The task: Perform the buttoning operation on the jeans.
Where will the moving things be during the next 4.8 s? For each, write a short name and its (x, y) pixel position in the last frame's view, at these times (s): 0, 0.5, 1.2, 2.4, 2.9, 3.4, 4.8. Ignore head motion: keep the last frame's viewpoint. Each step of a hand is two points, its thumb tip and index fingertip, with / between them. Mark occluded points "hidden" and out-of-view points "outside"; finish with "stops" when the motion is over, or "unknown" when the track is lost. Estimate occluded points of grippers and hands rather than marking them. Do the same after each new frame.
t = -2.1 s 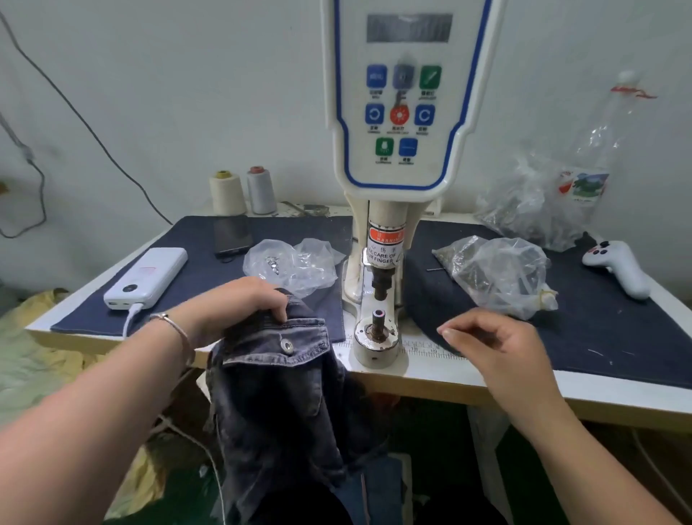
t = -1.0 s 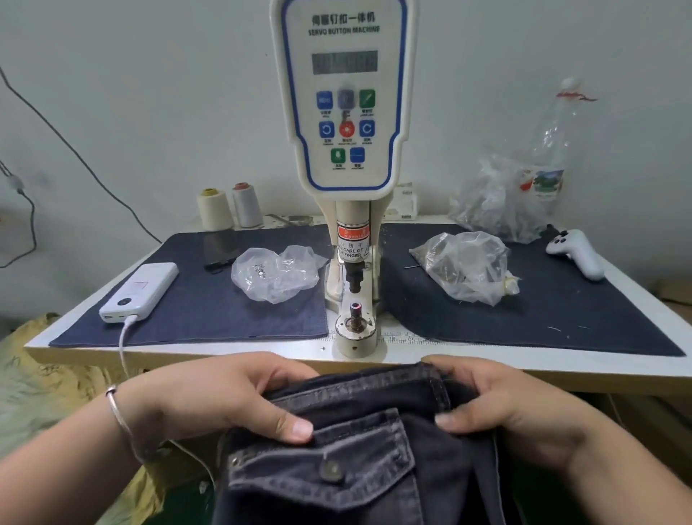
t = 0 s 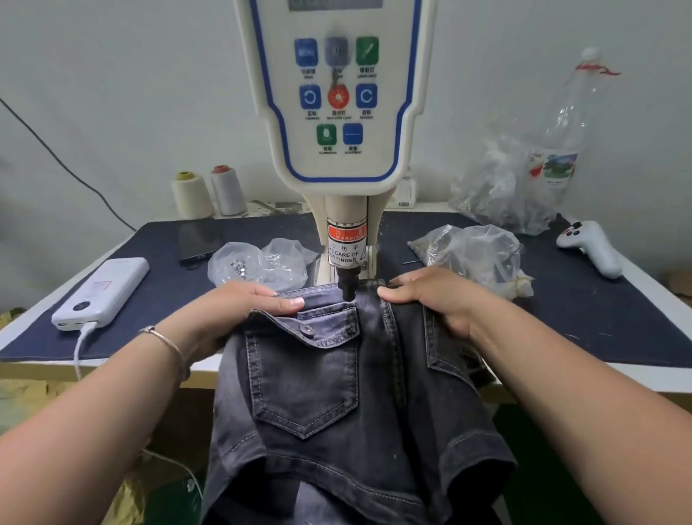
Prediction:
left hand: (309, 316)/(291, 330) (312, 325)/(299, 339) (304, 328)/(314, 325) (311, 299)/(303, 325) (309, 292)/(314, 316) (314, 296)/(310, 324) (292, 307)/(272, 333)
right hand: (374, 297)/(374, 298) (364, 311)/(406, 327) (375, 314)/(367, 308) (377, 290)/(401, 318) (379, 280)/(382, 310) (380, 287)/(391, 320) (396, 298)/(407, 320)

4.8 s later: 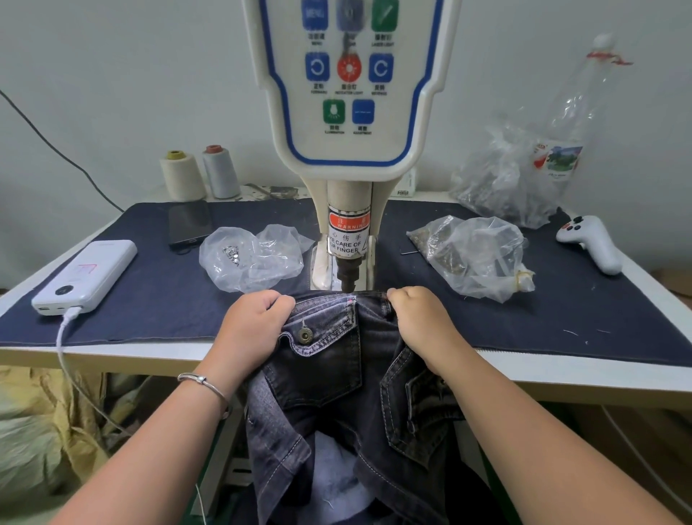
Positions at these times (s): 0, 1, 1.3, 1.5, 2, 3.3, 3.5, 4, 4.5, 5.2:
dark denim jean shorts: (350, 401) (350, 399) (350, 402) (347, 400) (350, 418) (399, 474) (399, 479) (407, 492) (424, 491) (409, 485)
left hand: (287, 297)/(267, 323) (281, 298)/(266, 316) (286, 296)/(267, 318) (283, 292)/(266, 323) (304, 309)/(301, 330) (352, 362)/(348, 379) (353, 353)/(351, 379) (353, 368)/(346, 411) (374, 447)/(367, 403) (384, 443)/(366, 402)
right hand: (395, 290)/(407, 312) (399, 292)/(409, 307) (399, 287)/(408, 309) (400, 269)/(394, 298) (414, 285)/(426, 333) (412, 404)/(376, 372) (407, 421)/(376, 378) (426, 452)/(390, 390) (453, 428)/(396, 373) (421, 435)/(377, 385)

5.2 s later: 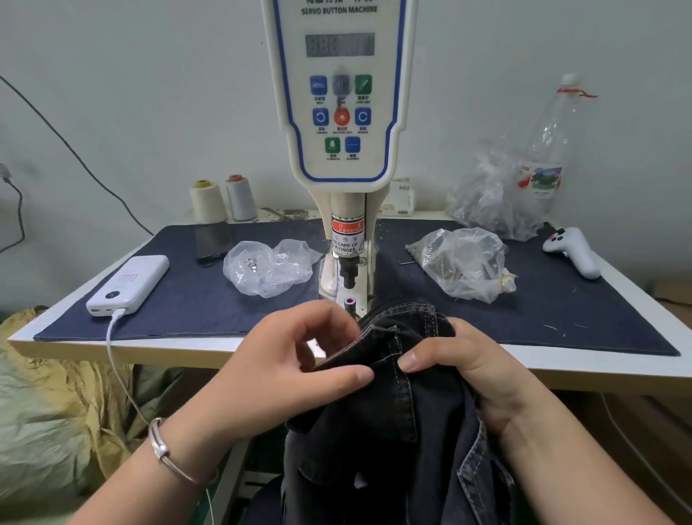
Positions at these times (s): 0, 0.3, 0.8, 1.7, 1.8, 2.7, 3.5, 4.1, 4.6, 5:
dark denim jean shorts: (391, 417) (398, 422) (398, 417) (373, 443) (387, 440) (377, 435) (365, 439) (361, 444) (361, 439) (369, 444)
left hand: (370, 377)/(358, 354) (371, 335)/(373, 339) (354, 331)/(356, 300) (297, 428)/(339, 416) (332, 433)/(370, 410) (354, 372)/(364, 372) (366, 364)/(375, 362) (382, 382)/(392, 375) (327, 421)/(338, 392) (329, 412)/(344, 398)
right hand: (400, 379)/(371, 354) (391, 390)/(365, 361) (410, 397)/(382, 368) (469, 395)/(401, 331) (451, 381)/(397, 313) (397, 418)/(422, 403) (441, 416)/(448, 420) (360, 449)/(342, 357) (418, 421)/(383, 390) (380, 393)/(362, 388)

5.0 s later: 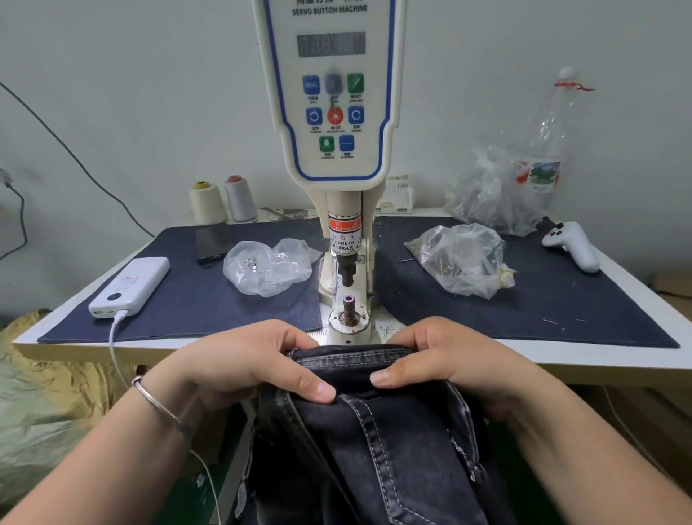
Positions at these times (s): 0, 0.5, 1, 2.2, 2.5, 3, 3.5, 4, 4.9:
dark denim jean shorts: (368, 438) (365, 433) (355, 433) (350, 450) (353, 450) (383, 440) (380, 441) (375, 429) (374, 431)
left hand: (327, 408)/(342, 395) (305, 407)/(350, 397) (348, 366)/(362, 380) (341, 371)/(333, 383) (367, 347)/(368, 366) (341, 393)/(370, 374) (355, 394)/(373, 361) (344, 375)/(376, 345) (342, 366)/(369, 356)
right hand: (377, 389)/(360, 384) (366, 375)/(340, 371) (365, 421)/(338, 393) (409, 412)/(413, 402) (406, 402)/(409, 392) (388, 378)/(405, 374) (369, 367)/(387, 370) (386, 424)/(376, 316) (431, 391)/(406, 377)

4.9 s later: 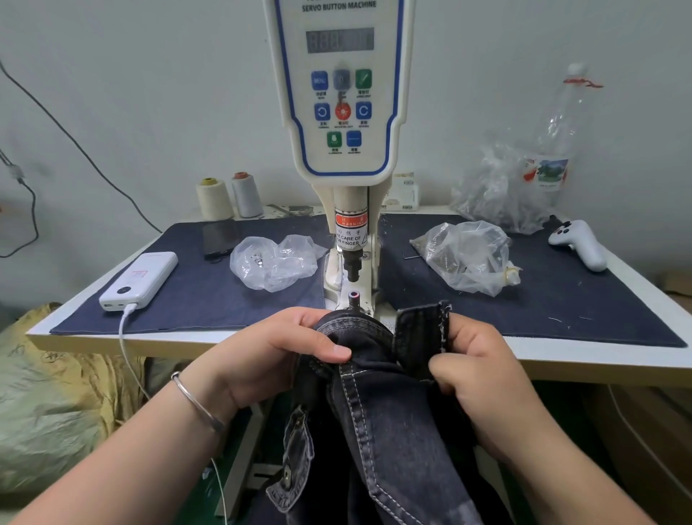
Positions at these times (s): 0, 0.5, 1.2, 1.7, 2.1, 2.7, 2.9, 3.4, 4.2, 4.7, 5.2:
dark denim jean shorts: (378, 422) (366, 427) (369, 432) (318, 412) (285, 371) (292, 369) stops
left hand: (348, 358)/(374, 350) (352, 369)/(377, 356) (346, 410)/(373, 380) (321, 344)/(326, 343) (297, 287)/(294, 291) (308, 284)/(292, 296) stops
right hand: (435, 384)/(410, 370) (401, 357)/(401, 334) (406, 386)/(378, 366) (456, 301)/(452, 295) (473, 266)/(462, 271) (455, 268)/(458, 275) (452, 269)/(455, 275) (453, 264)/(450, 265) (460, 260)/(457, 266) (470, 250)/(465, 245) (425, 290)/(420, 284)

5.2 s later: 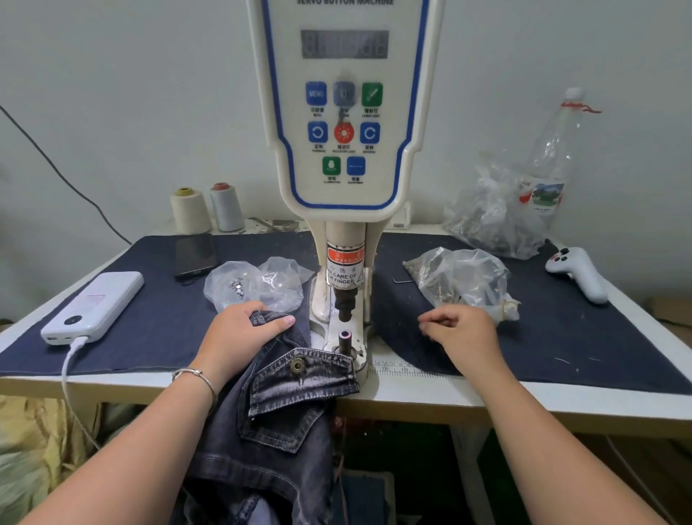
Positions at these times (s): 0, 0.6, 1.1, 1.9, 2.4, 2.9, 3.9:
dark denim jean shorts: (272, 417) (271, 427) (276, 432) (277, 429) (262, 427) (238, 415) (231, 424)
small metal rivet: hidden (371, 323) (350, 323) hidden hidden hidden hidden
left hand: (290, 316)/(273, 329) (290, 316)/(274, 325) (290, 315)/(277, 323) (291, 316)/(278, 322) (279, 316)/(248, 333) (245, 325)/(232, 336) (244, 324)/(223, 338)
right hand: (422, 324)/(418, 319) (375, 322)/(371, 315) (351, 323)/(355, 316) (362, 326)/(365, 307) (295, 362)/(293, 357) (250, 273)/(246, 265) (246, 280)/(245, 276)

